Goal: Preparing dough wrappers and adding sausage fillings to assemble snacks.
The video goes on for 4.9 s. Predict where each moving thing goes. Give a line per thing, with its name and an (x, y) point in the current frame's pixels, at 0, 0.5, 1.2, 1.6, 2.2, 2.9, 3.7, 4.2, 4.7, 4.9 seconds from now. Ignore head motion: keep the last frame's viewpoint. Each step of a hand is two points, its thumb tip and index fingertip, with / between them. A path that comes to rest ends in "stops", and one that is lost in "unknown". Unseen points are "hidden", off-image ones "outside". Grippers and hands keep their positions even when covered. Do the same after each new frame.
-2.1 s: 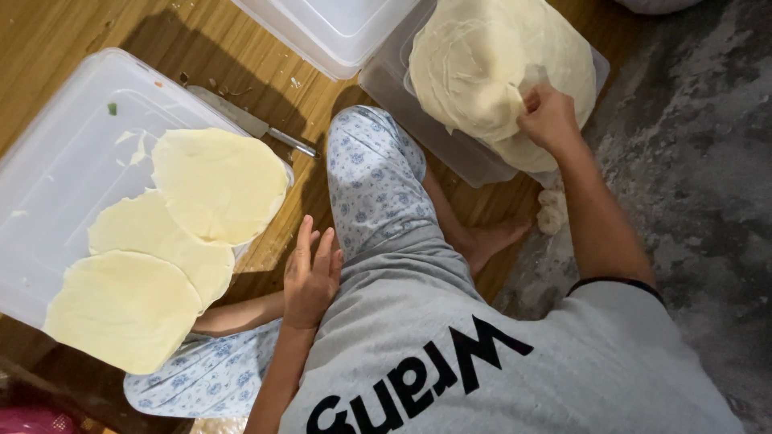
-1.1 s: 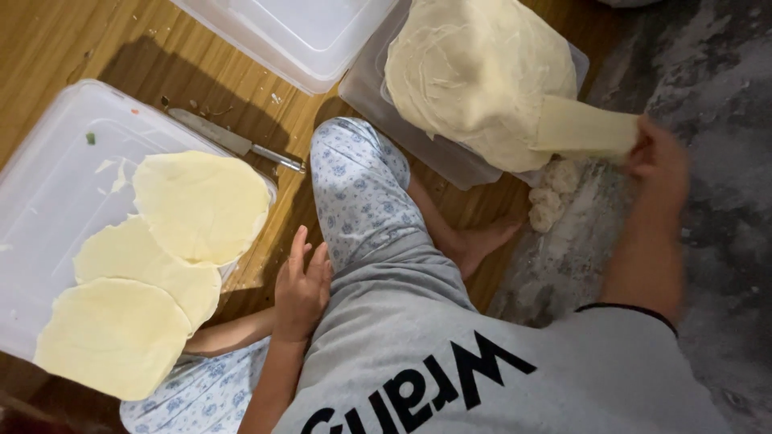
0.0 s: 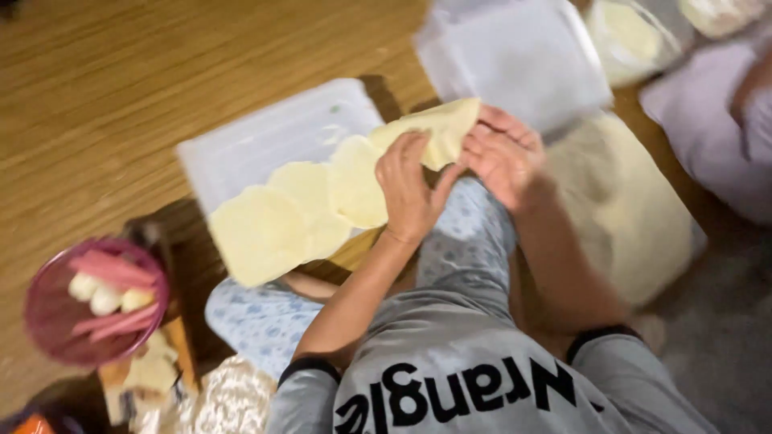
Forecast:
thin round dough wrapper: (434, 130) (336, 221) (343, 226) (332, 231) (302, 172) (282, 150) (287, 153) stops
left hand: (457, 171)/(426, 141) (320, 200)/(329, 193) (324, 232)/(317, 224) (283, 240)/(269, 226) (269, 193)/(269, 183) (273, 192)/(265, 166) (307, 192)/(279, 164) (399, 224)/(405, 196) (419, 259)/(426, 240) (419, 259)/(425, 240)
right hand: (481, 137)/(477, 121) (359, 171)/(356, 177) (379, 217)/(377, 201) (357, 212)/(357, 197) (332, 164)/(320, 153) (322, 167)/(309, 160) (414, 191)/(411, 174) (567, 182)/(592, 196) (559, 188)/(591, 195) (554, 190)/(590, 193)

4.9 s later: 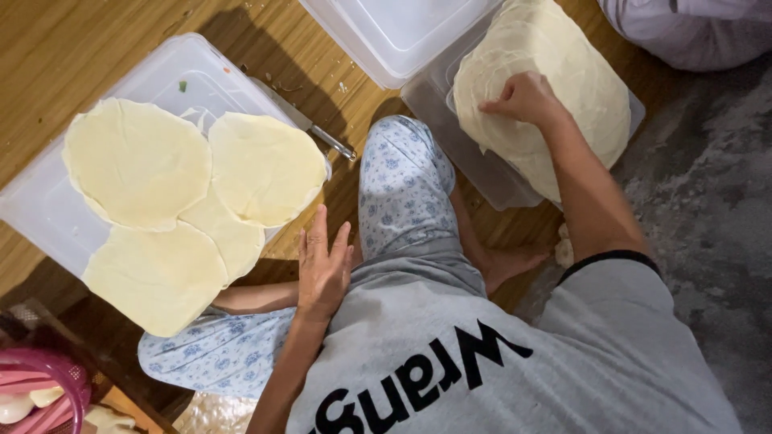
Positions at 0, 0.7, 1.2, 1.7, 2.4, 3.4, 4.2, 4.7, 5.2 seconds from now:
thin round dough wrapper: (528, 108) (513, 105) (528, 108) (571, 113) (582, 115) (437, 84) (256, 292) (220, 313) (207, 246)
left hand: (347, 248)/(347, 225) (340, 252)/(338, 231) (345, 254)/(342, 231) (362, 249)/(363, 229) (377, 239)/(377, 222) (439, 151)/(405, 116) (234, 255)/(240, 255) (200, 316)/(207, 312) (171, 257)/(175, 256)
right hand: (481, 108)/(520, 104) (516, 105)/(526, 109) (539, 82)/(534, 92) (599, 92)/(608, 102) (601, 102)/(619, 106) (496, 74)/(501, 66) (269, 214)/(282, 217) (292, 259)/(289, 245) (267, 204)/(247, 194)

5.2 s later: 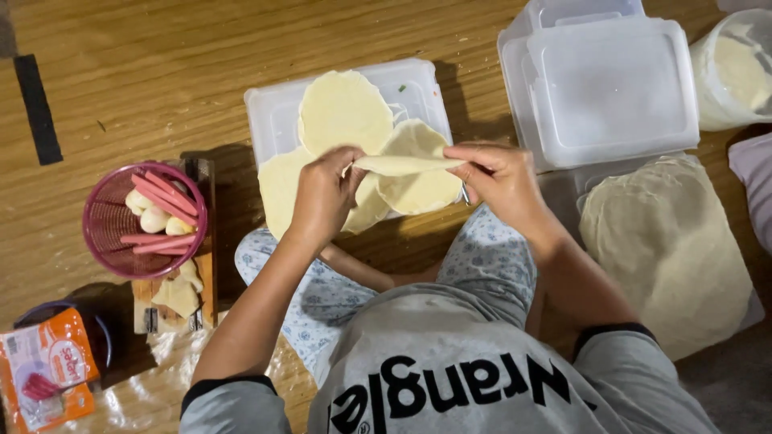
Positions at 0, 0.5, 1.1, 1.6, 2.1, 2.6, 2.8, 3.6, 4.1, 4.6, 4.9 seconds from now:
thin round dough wrapper: (407, 165) (411, 60) (407, 105) stops
thin round dough wrapper: hidden hidden hidden hidden (672, 256) (665, 247) (661, 245) (633, 237) (666, 253) (721, 303) outside
left hand: (365, 165)/(366, 167) (371, 66)/(372, 65) (387, 137)/(389, 119) (412, 163)/(405, 123) (463, 208)/(473, 185) (479, 254)/(490, 238) (478, 254)/(488, 238) (472, 254)/(479, 237) (470, 258)/(476, 241) (478, 256)/(489, 242) (493, 255)/(503, 241)
right hand: (455, 165)/(449, 150) (455, 56)/(447, 46) (451, 118)/(440, 105) (490, 158)/(494, 137) (664, 233)/(664, 232) (611, 228)/(619, 231) (606, 231)/(615, 233) (654, 225)/(652, 228) (696, 245)/(697, 257) outside outside

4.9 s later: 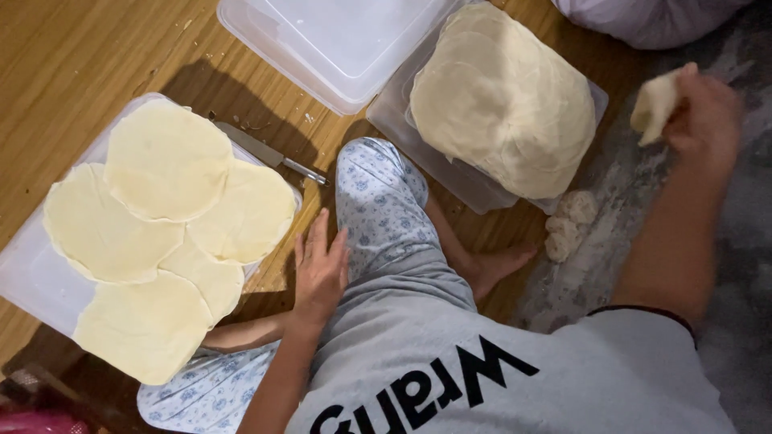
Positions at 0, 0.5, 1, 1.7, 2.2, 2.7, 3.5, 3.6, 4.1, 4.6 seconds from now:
thin round dough wrapper: (655, 106) (201, 156) (156, 323) (141, 406) outside (54, 375) (29, 314) (42, 309) (25, 311) (25, 311)
left hand: (346, 251)/(346, 231) (291, 192)/(228, 174) (106, 300)/(120, 307) (128, 420)/(120, 396) (53, 433)/(42, 433) (41, 399)/(41, 386) (86, 334)/(66, 323) (97, 330)/(73, 321) (115, 344)/(63, 334) (154, 377)/(105, 389)
right hand: (682, 71)/(680, 86) (262, 133)/(243, 105) (159, 255)/(151, 253) (196, 351)/(187, 332) (95, 394)/(86, 394) (68, 337)/(56, 339) (96, 293)/(71, 299) (108, 289)/(81, 297) (143, 273)/(99, 257) (298, 157)/(295, 150)

